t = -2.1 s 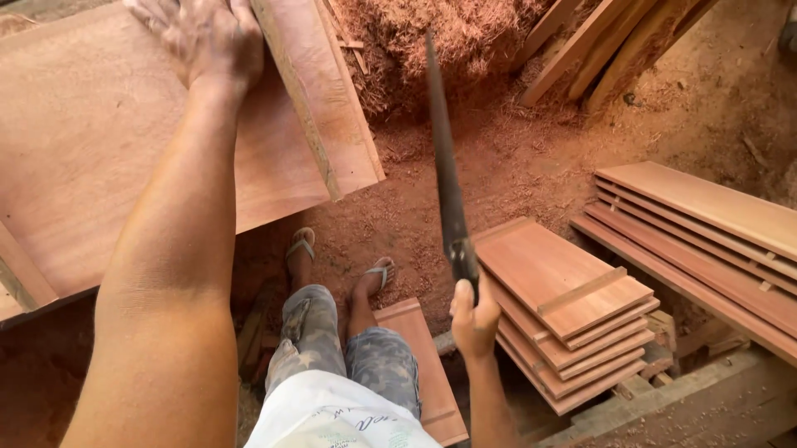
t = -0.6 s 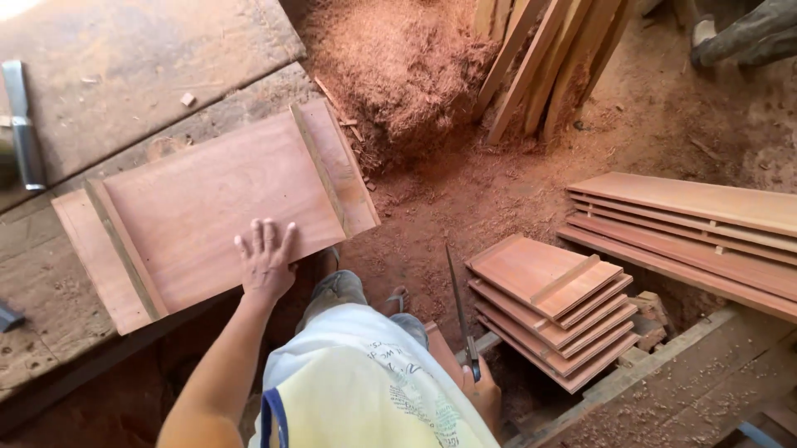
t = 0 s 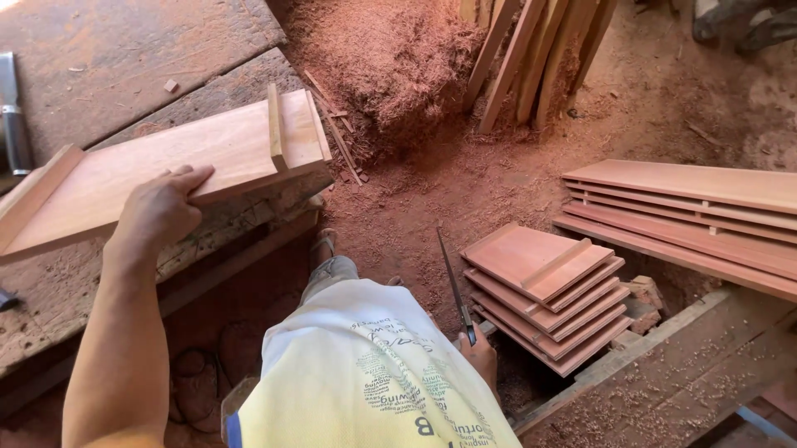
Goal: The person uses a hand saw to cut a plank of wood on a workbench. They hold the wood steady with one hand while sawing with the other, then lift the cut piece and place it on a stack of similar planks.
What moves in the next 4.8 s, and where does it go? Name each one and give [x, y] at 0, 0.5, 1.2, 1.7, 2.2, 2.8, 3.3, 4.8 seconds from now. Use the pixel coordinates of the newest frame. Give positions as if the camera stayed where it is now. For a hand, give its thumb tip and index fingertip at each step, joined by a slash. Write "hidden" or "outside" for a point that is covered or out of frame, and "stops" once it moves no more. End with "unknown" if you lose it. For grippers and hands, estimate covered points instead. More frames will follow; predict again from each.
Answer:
hand saw with black handle: [456, 292] [456, 289] [444, 283] [448, 281] [424, 275] [426, 280] [444, 294] [445, 265]
wooden plank with two cross battens: [156, 172] [145, 170] [143, 163] [124, 155] [180, 192] [230, 194] [215, 185] [226, 186]
left hand: [185, 206]/[209, 163] [173, 199]/[207, 156] [171, 191]/[209, 151] [160, 159]/[122, 166] [181, 126]/[157, 149] [225, 136]/[212, 153] [204, 130]/[193, 151] [205, 123]/[194, 147]
right hand: [461, 333]/[464, 328] [462, 328]/[467, 321] [454, 322]/[462, 308] [453, 317]/[463, 305] [430, 318]/[440, 308] [425, 322]/[432, 319] [441, 336]/[447, 332] [450, 300]/[459, 291]

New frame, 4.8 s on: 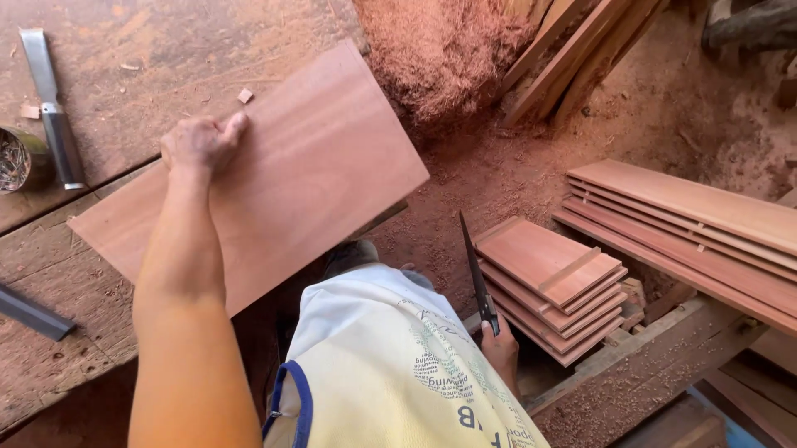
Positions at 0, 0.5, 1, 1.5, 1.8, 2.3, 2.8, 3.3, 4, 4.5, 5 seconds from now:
hand saw with black handle: [479, 280] [454, 212] [475, 215] [447, 192] [431, 191] [426, 182] [419, 182] [419, 191] [424, 193] [415, 171] [420, 178]
wooden plank with two cross battens: [261, 187] [262, 196] [244, 202] [250, 212] [260, 223] [272, 222] stops
left hand: [243, 115]/[222, 136] [269, 131]/[246, 145] [337, 153]/[310, 142] [366, 136]/[331, 113] [355, 96]/[328, 95] [359, 90]/[337, 99] [360, 93]/[342, 106] [362, 88]/[345, 106] [363, 89]/[343, 106] stops
right hand: [484, 316]/[490, 305] [464, 249]/[465, 240] [472, 260]/[480, 244] [471, 265]/[482, 236] [461, 261]/[462, 232] [459, 252]/[457, 224] [454, 259]/[454, 233] [457, 266]/[455, 242] [463, 265]/[460, 241] [459, 252]/[455, 230] [464, 255]/[459, 232]

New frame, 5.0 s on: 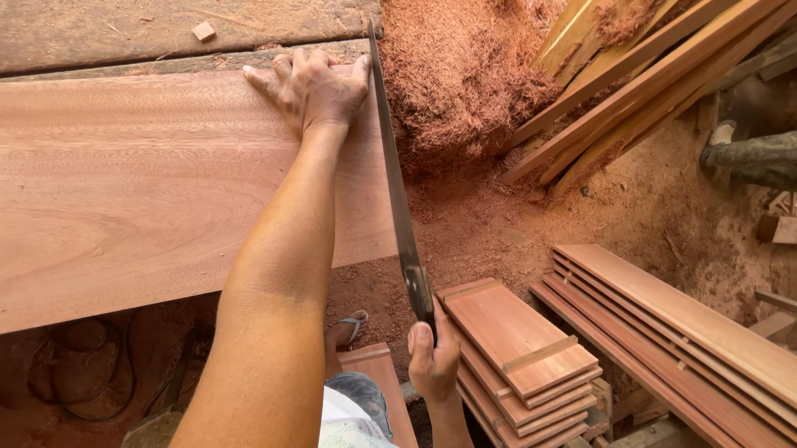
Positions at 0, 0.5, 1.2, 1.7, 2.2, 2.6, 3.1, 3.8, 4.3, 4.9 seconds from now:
hand saw with black handle: [398, 199] [396, 187] [405, 220] [401, 221] [404, 224] [403, 217] [400, 191] [397, 195] [396, 197] [391, 161]
wooden plank with two cross battens: [174, 184] [178, 183] [190, 183] [193, 189] [197, 189] [200, 191] [197, 189] [193, 193] [190, 188] [195, 193]
left hand: [367, 62]/[332, 71] [364, 61]/[330, 73] [363, 64]/[328, 75] [330, 55]/[327, 79] [323, 55]/[322, 77] [328, 56]/[320, 78] [326, 55]/[323, 78] [327, 56]/[319, 76] [324, 54]/[318, 75] [324, 57]/[310, 66]
right hand: [420, 317]/[424, 285] [417, 303]/[422, 273] [427, 335]/[431, 306] [424, 334]/[428, 302] [428, 338]/[428, 311] [428, 334]/[429, 303] [426, 313]/[425, 287] [421, 305]/[418, 278] [422, 313]/[423, 281] [410, 260]/[406, 234]

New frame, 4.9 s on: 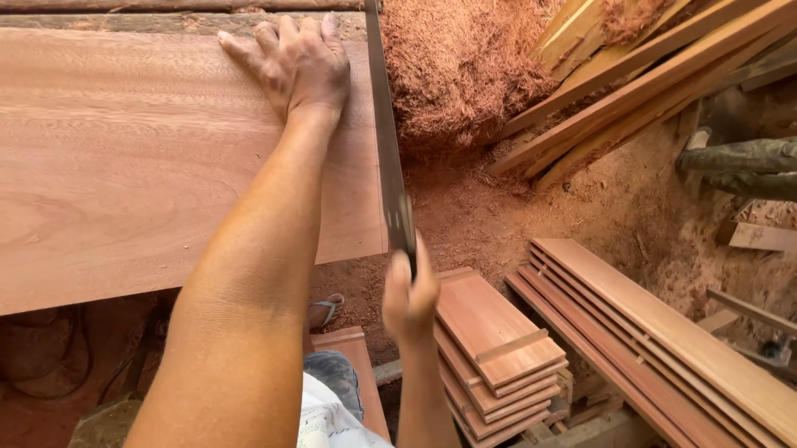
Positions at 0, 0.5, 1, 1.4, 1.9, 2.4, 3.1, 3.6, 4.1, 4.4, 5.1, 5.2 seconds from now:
hand saw with black handle: [387, 143] [383, 123] [383, 123] [386, 152] [389, 149] [393, 137] [392, 94] [392, 99] [390, 125] [389, 129] [389, 143] [393, 173]
wooden plank with two cross battens: [162, 156] [157, 154] [152, 156] [151, 152] [152, 151] [148, 151] [135, 151] [139, 151] [140, 153] [145, 149] [140, 157] [142, 151]
left hand: [322, 13]/[305, 21] [321, 11]/[308, 28] [322, 12]/[310, 30] [323, 11]/[313, 31] [326, 8]/[317, 34] [329, 10]/[317, 29] [333, 10]/[322, 31] stops
right hand: [398, 254]/[396, 225] [395, 234]/[394, 205] [397, 240]/[398, 208] [398, 268]/[398, 236] [400, 261]/[400, 230] [402, 242]/[396, 212] [401, 214]/[398, 184] [400, 214]/[408, 182] [399, 236]/[404, 203] [398, 236]/[401, 204] [399, 245]/[405, 212] [403, 283]/[409, 248]

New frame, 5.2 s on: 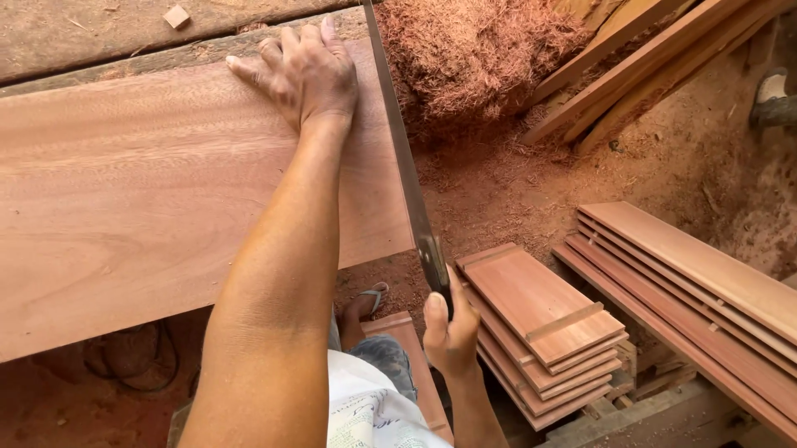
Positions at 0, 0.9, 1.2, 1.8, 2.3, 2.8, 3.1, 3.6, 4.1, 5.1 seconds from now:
hand saw with black handle: [408, 174] [407, 151] [396, 96] [400, 117] [403, 134] [403, 147] [397, 104] [391, 90] [406, 169] [402, 140]
left hand: [328, 30]/[321, 39] [327, 27]/[322, 42] [325, 26]/[319, 40] [325, 28]/[321, 42] [327, 28]/[321, 35] [328, 28]/[320, 31] [329, 25]/[323, 37] [348, 56]/[332, 43] [359, 83]/[324, 34] [356, 83]/[322, 35]
right hand: [433, 282]/[435, 246] [430, 258]/[431, 223] [415, 187]/[412, 159] [421, 222]/[426, 189] [426, 242]/[428, 210] [425, 249]/[429, 216] [419, 203]/[415, 175] [407, 169]/[416, 139] [428, 291]/[430, 255] [420, 242]/[420, 212]

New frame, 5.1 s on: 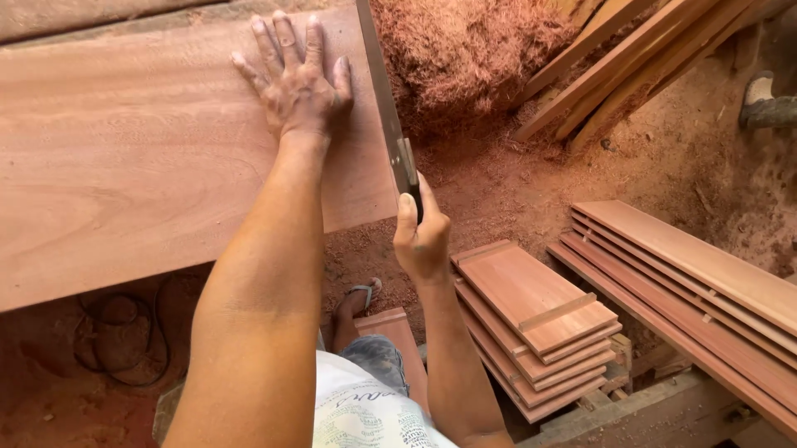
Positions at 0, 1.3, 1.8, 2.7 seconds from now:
hand saw with black handle: [386, 106] [404, 205] [400, 187] [389, 118]
right hand: [406, 205]/[405, 178] [428, 313]/[433, 282] [428, 309]/[431, 277] [409, 218]/[408, 190]

